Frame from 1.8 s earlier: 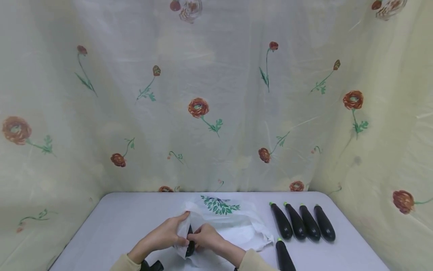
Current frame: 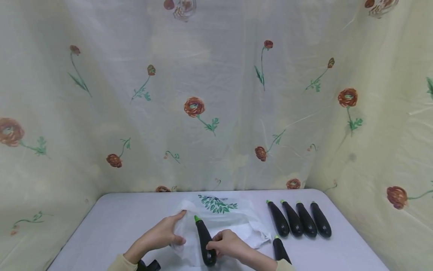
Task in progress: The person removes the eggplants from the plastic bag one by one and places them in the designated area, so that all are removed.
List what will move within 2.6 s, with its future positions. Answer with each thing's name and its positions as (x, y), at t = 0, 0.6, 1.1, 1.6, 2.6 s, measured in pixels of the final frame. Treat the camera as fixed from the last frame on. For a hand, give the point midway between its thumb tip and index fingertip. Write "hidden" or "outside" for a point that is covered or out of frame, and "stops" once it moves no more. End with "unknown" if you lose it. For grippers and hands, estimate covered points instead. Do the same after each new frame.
dark purple eggplant: (205, 242) (215, 246) (223, 248) (236, 246) (278, 245)
right hand: (215, 239) (225, 244) (234, 247) (245, 245) (285, 245)

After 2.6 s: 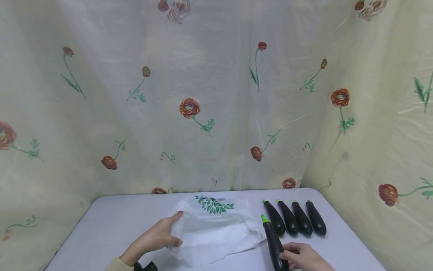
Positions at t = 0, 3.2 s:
dark purple eggplant: (274, 244) (293, 258)

